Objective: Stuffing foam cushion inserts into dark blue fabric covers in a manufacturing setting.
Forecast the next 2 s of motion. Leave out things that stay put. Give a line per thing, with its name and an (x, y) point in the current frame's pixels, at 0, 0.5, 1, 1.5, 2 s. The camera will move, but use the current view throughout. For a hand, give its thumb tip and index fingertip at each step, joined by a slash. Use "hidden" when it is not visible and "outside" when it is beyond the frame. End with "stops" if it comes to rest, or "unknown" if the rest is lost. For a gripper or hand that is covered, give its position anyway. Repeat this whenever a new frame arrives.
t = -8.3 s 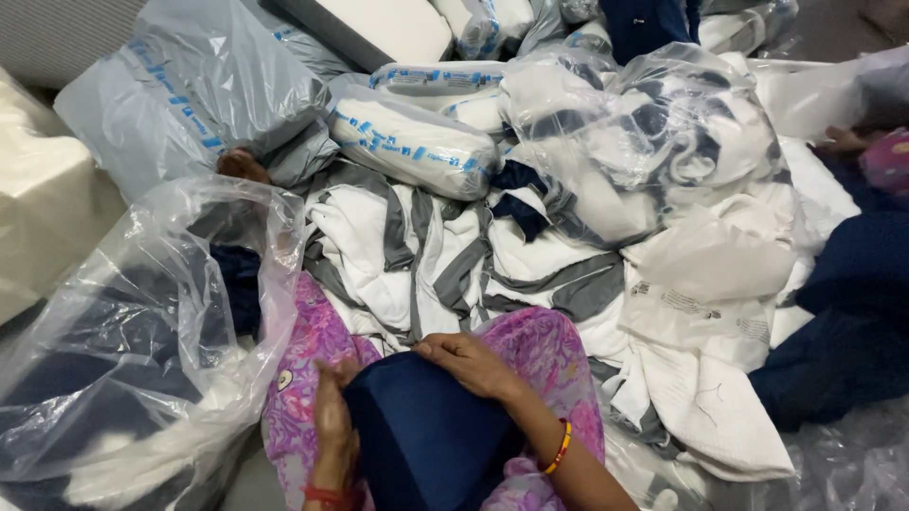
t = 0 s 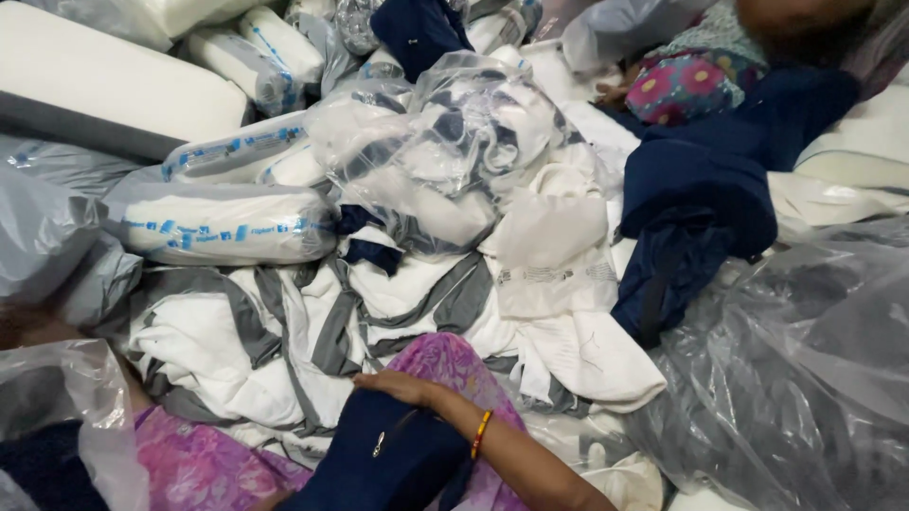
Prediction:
dark blue covered foam cushion: (376, 457) (362, 491) outside outside (475, 340)
right hand: (366, 391)/(350, 392) (356, 393)/(353, 416) (382, 401)/(381, 426) (436, 414)/(438, 425) (609, 315)/(588, 313)

